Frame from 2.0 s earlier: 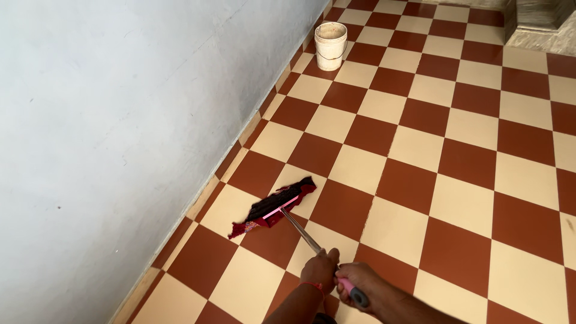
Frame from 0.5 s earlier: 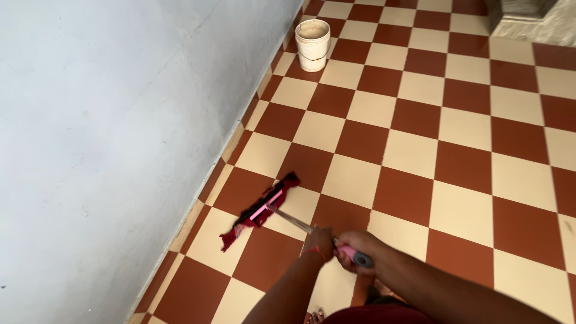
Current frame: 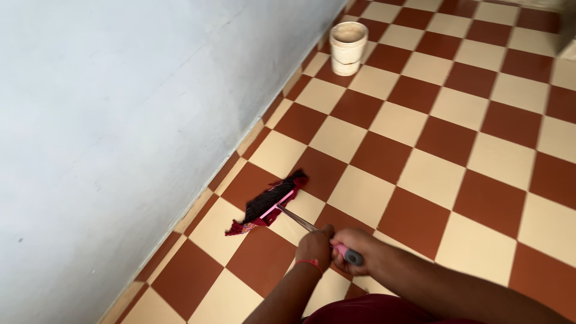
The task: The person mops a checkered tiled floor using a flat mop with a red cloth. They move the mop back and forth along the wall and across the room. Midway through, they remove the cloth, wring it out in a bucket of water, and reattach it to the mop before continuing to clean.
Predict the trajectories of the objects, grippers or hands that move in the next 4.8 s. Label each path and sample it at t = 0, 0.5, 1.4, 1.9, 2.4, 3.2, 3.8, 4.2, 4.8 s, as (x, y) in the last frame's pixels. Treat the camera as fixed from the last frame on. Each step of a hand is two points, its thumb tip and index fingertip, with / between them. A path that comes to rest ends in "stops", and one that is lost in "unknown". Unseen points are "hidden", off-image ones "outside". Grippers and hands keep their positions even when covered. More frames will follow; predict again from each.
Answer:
pink squeegee mop with metal handle: (302, 222) (302, 215) (309, 218) (302, 210) (313, 215) (316, 203) (333, 199) (330, 190) (333, 190)
red and black cloth: (269, 201) (271, 197) (273, 195) (263, 189) (263, 195) (271, 183) (299, 182) (299, 171) (306, 167)
left hand: (332, 245)/(330, 237) (326, 239)/(322, 224) (344, 246)/(344, 234) (337, 234)/(336, 223) (363, 236)/(354, 231) (358, 220)/(353, 217) (367, 217)/(363, 208) (355, 210)/(353, 198) (355, 212)/(356, 207)
right hand: (332, 238)/(335, 241) (327, 227)/(328, 231) (348, 236)/(345, 238) (345, 230)/(338, 227) (369, 234)/(360, 229) (366, 214)/(358, 213) (380, 209)/(373, 207) (356, 203)/(354, 199) (363, 205)/(363, 204)

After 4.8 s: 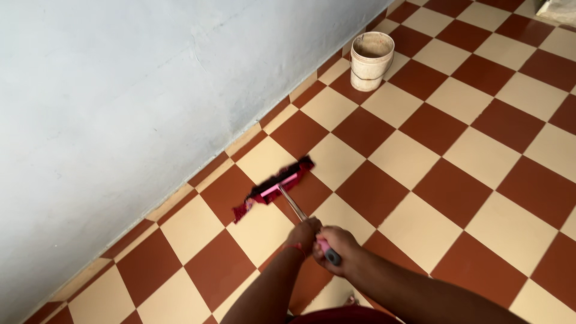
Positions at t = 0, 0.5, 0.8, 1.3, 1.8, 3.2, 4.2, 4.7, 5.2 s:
pink squeegee mop with metal handle: (298, 211) (314, 215) (308, 198) (318, 188) (314, 191) (342, 174) (343, 161) (357, 159) (354, 155)
red and black cloth: (275, 182) (283, 184) (278, 165) (278, 164) (276, 158) (309, 146) (322, 137) (330, 135) (331, 127)
left hand: (318, 237)/(321, 232) (339, 247)/(338, 239) (331, 230)/(331, 224) (358, 215)/(357, 211) (350, 227)/(347, 224) (372, 209)/(375, 198) (366, 192)/(366, 184) (384, 187)/(378, 178) (372, 189)/(373, 175)
right hand: (319, 235)/(321, 234) (347, 242)/(352, 242) (336, 228)/(339, 228) (364, 208)/(368, 204) (351, 217)/(352, 215) (376, 198)/(373, 193) (367, 184)/(372, 181) (384, 178)/(388, 175) (376, 175)/(378, 173)

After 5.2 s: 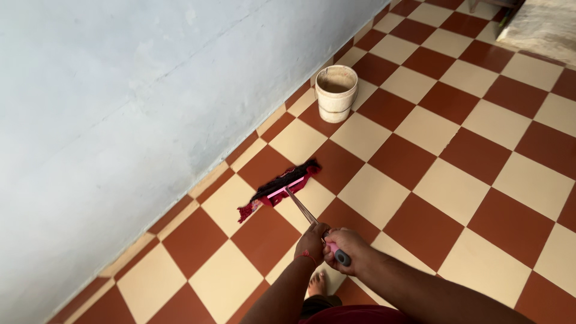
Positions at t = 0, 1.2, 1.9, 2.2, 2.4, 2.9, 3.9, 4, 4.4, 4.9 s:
pink squeegee mop with metal handle: (306, 212) (325, 203) (342, 199) (339, 188) (335, 179) (356, 181) (345, 168) (342, 171) (348, 182) (346, 184)
red and black cloth: (282, 184) (278, 175) (299, 171) (303, 163) (306, 153) (322, 153) (310, 146) (308, 144) (309, 160) (303, 156)
left hand: (327, 247)/(328, 231) (370, 230)/(372, 228) (373, 227)/(381, 225) (373, 214)/(373, 201) (359, 205)/(359, 191) (385, 210)/(384, 201) (373, 194)/(367, 183) (367, 197)/(361, 186) (383, 211)/(377, 199) (383, 211)/(376, 198)
right hand: (327, 237)/(330, 234) (381, 226)/(383, 223) (394, 222)/(396, 218) (382, 211)/(383, 208) (362, 201)/(363, 196) (390, 206)/(390, 200) (374, 186)/(375, 184) (371, 190)/(371, 189) (388, 204)/(386, 197) (388, 208)/(388, 206)

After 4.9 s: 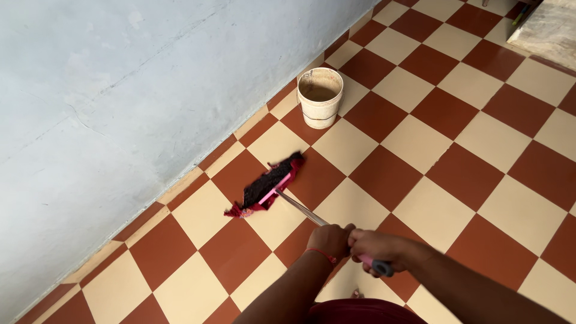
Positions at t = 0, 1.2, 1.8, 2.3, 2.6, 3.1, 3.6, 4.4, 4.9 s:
pink squeegee mop with metal handle: (313, 216) (290, 209) (296, 211) (292, 213) (281, 209) (274, 204) (264, 199) (265, 205) (295, 204)
red and black cloth: (269, 183) (254, 189) (252, 188) (251, 199) (242, 190) (232, 186) (221, 178) (210, 179) (241, 179)
left hand: (350, 247)/(345, 232) (332, 239)/(325, 225) (330, 234)/(327, 223) (330, 228)/(325, 218) (314, 232)/(310, 217) (313, 227)/(308, 213) (310, 224)/(301, 212) (300, 222)/(298, 217) (327, 223)/(330, 218)
right hand: (352, 250)/(352, 248) (331, 233)/(328, 231) (336, 231)/(329, 230) (333, 221)/(328, 219) (312, 222)/(307, 222) (311, 219)/(308, 219) (311, 220)/(307, 220) (313, 225)/(310, 225) (349, 225)/(345, 222)

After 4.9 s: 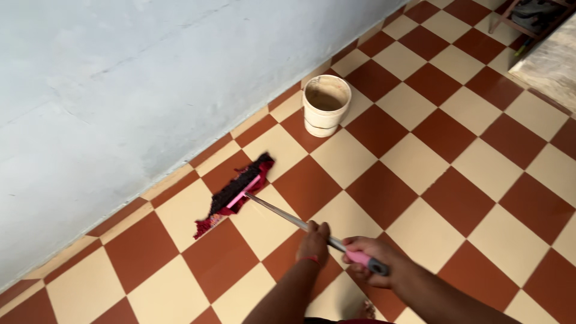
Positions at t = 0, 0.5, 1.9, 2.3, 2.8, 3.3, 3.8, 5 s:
pink squeegee mop with metal handle: (292, 219) (299, 216) (272, 181) (265, 174) (261, 171) (263, 173) (256, 173) (218, 150)
red and black cloth: (238, 188) (259, 189) (229, 159) (220, 148) (222, 143) (224, 151) (217, 148) (252, 169)
left hand: (323, 240)/(327, 235) (333, 233)/(329, 233) (306, 201)/(303, 197) (298, 198)/(298, 186) (290, 195)/(289, 190) (294, 193)/(295, 189) (288, 196)/(289, 192) (223, 140)/(219, 144)
right hand: (349, 246)/(346, 242) (345, 241)/(342, 240) (316, 198)/(314, 195) (306, 191)/(304, 198) (297, 192)/(294, 190) (306, 190)/(300, 186) (300, 196)/(297, 202) (335, 140)/(327, 148)

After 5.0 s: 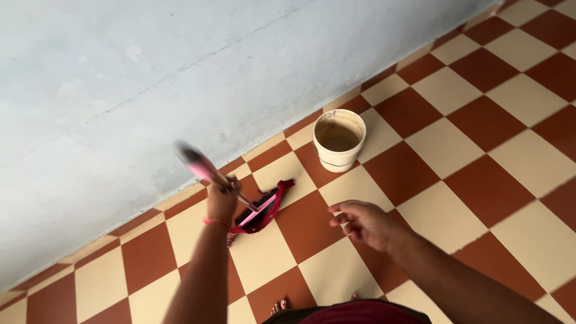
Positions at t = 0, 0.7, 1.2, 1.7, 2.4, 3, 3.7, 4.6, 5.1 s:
pink squeegee mop with metal handle: (232, 190) (140, 123) (208, 101) (149, 94) (184, 219) (160, 221) (90, 282) outside outside
red and black cloth: (261, 212) (314, 245) (292, 240) (283, 200) (314, 245) (423, 207) (339, 228) (274, 252) (272, 272)
left hand: (238, 182)/(235, 183) outside (286, 198)/(287, 192) (226, 162)/(227, 161) (227, 215)/(217, 214) (221, 243)/(213, 238) (185, 294)/(183, 292) outside (268, 283)/(262, 259)
right hand: (344, 207)/(334, 213) (298, 242)/(301, 227) (286, 216)/(284, 213) (311, 169)/(331, 146) (353, 236)/(347, 233) (369, 258)/(361, 243) (252, 290)/(248, 279) (283, 266)/(287, 255) (272, 280)/(276, 275)

